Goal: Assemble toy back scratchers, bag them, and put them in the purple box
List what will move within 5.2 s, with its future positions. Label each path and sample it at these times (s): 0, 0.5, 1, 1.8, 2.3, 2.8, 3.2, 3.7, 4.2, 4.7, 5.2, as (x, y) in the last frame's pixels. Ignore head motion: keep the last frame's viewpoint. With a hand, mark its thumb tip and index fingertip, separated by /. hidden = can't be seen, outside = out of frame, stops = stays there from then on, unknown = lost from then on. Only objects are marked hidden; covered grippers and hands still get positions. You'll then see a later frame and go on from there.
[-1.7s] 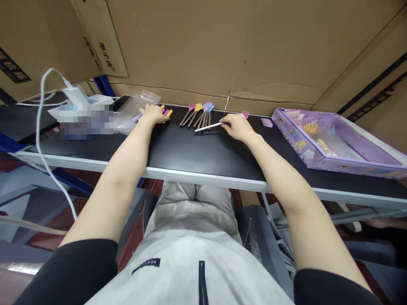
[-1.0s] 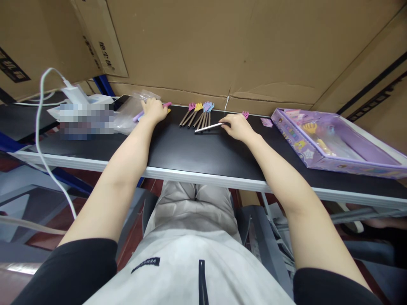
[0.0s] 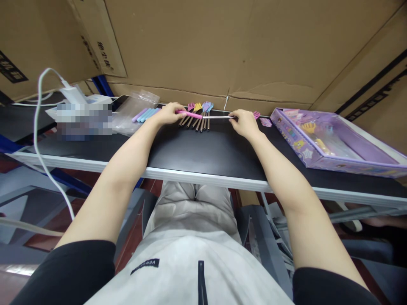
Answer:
telescopic back scratcher with pink claw: (229, 117) (228, 115) (227, 115) (224, 114) (224, 114) (224, 115) (223, 113) (217, 112) (217, 108) (221, 109) (221, 109)
pink handle sleeve: (189, 114) (191, 109) (190, 108) (203, 110) (206, 112) (206, 113) (205, 111) (203, 111) (196, 110) (200, 113) (201, 113)
left hand: (185, 115)/(185, 116) (188, 109)/(183, 113) (188, 100)/(182, 108) (202, 105)/(195, 112) (204, 112)/(200, 115) (204, 114)/(201, 115) (202, 114)/(202, 114) (205, 114)/(207, 114) (197, 112)/(199, 111) (202, 115)/(203, 114) (203, 116)/(204, 114)
right hand: (229, 119)/(225, 117) (227, 118)/(222, 117) (226, 117)/(222, 119) (222, 116)/(216, 116) (222, 116)/(216, 115) (221, 117)/(215, 117) (218, 114)/(212, 115) (212, 115)/(206, 111) (219, 103)/(227, 92) (220, 102)/(222, 107) (220, 103)/(223, 108)

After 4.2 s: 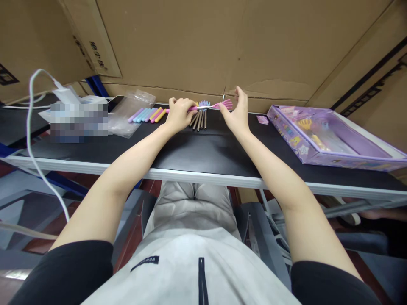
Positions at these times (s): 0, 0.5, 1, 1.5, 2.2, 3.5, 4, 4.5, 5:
telescopic back scratcher with pink claw: (213, 107) (217, 107) (218, 107) (228, 111) (219, 115) (215, 114) stops
pink handle sleeve: (193, 108) (196, 112) (197, 112) (208, 120) (216, 126) (217, 125) (217, 125) (217, 125) (214, 120)
left hand: (193, 111)/(196, 110) (199, 114)/(200, 113) (199, 114)/(200, 113) (204, 126)/(208, 120) (217, 136)/(220, 129) (206, 131)/(203, 133) (208, 127)/(206, 131) (214, 129)/(213, 131) (220, 128)/(215, 123)
right hand: (215, 102)/(223, 90) (216, 101)/(218, 105) (216, 101)/(219, 106) (225, 101)/(229, 108) (219, 117)/(216, 115) (219, 128)/(213, 124) (219, 127)/(214, 125) (218, 128)/(217, 122) (216, 132)/(215, 123)

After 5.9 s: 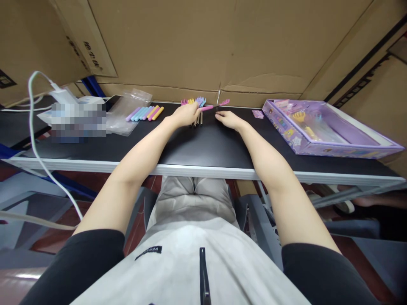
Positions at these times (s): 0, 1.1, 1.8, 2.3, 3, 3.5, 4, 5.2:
telescopic back scratcher with pink claw: (216, 105) (218, 101) (215, 100) (215, 99) (216, 94) (224, 92) (227, 91) (225, 87)
pink handle sleeve: (205, 108) (200, 106) (198, 106) (198, 108) (195, 102) (169, 104) (170, 102) (180, 100)
left hand: (201, 110)/(198, 111) (199, 108)/(200, 109) (199, 109)/(200, 109) (199, 110)/(199, 111) (196, 105)/(197, 107) (175, 103)/(171, 106) (176, 102)/(174, 105) (183, 102)/(183, 104)
right hand: (215, 116)/(212, 114) (207, 92)/(204, 100) (211, 89)/(212, 99) (209, 88)/(217, 99) (212, 83)/(219, 93) (258, 69)/(257, 84) (258, 61)/(253, 82) (248, 63)/(249, 82)

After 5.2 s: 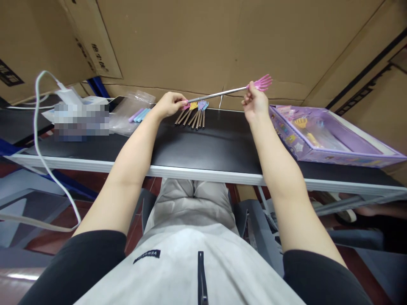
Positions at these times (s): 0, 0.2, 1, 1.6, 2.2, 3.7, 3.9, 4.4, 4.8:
telescopic back scratcher with pink claw: (228, 91) (235, 93) (220, 102) (224, 97) (228, 98) (214, 107) (213, 110) (215, 114) (229, 116)
pink handle sleeve: (183, 103) (173, 104) (199, 111) (193, 105) (174, 106) (201, 128) (203, 130) (215, 129) (231, 130)
left hand: (186, 104)/(185, 106) (178, 105)/(176, 108) (205, 112)/(201, 115) (196, 106)/(195, 110) (181, 106)/(179, 109) (212, 113)/(209, 122) (211, 115)/(208, 123) (213, 126)/(215, 126) (210, 122)/(211, 127)
right hand: (252, 68)/(252, 87) (275, 66)/(273, 87) (215, 87)/(223, 104) (231, 85)/(231, 96) (262, 75)/(262, 94) (207, 106)/(213, 113) (208, 114)/(210, 117) (213, 118)/(214, 119) (226, 121)/(226, 119)

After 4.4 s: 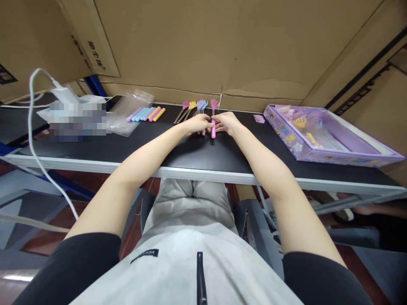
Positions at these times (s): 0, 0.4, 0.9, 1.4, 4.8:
telescopic back scratcher with pink claw: (214, 114) (227, 116) (225, 116) (225, 109) (225, 109)
pink handle sleeve: (214, 129) (230, 130) (229, 129) (229, 126) hidden
left hand: (212, 126)/(214, 125) (209, 122)/(210, 127) (178, 110)/(177, 110) (174, 119)/(171, 116) (169, 89)/(166, 85)
right hand: (212, 118)/(213, 119) (226, 120)/(225, 119) (227, 119)/(228, 118) (232, 121)/(232, 120) (205, 104)/(206, 108)

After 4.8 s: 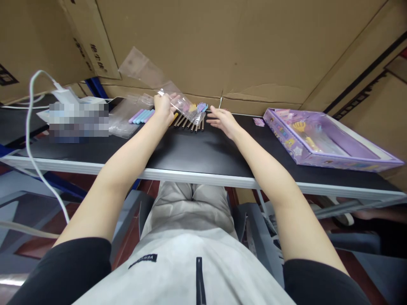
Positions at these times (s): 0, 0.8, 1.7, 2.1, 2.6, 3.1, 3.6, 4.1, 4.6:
long clear plastic bag: (162, 86) (176, 108) (178, 110) (181, 111) (170, 114) (171, 113) (183, 118) (186, 114) (194, 121)
left hand: (170, 92)/(166, 88) (157, 94)/(155, 94) unknown
right hand: (206, 107)/(207, 111) (207, 120)/(209, 117) (206, 120)/(212, 119) (207, 119)/(212, 120) (202, 124)/(202, 113) (206, 120)/(198, 116) (203, 123)/(197, 120) (207, 117)/(202, 114) (203, 119)/(198, 116)

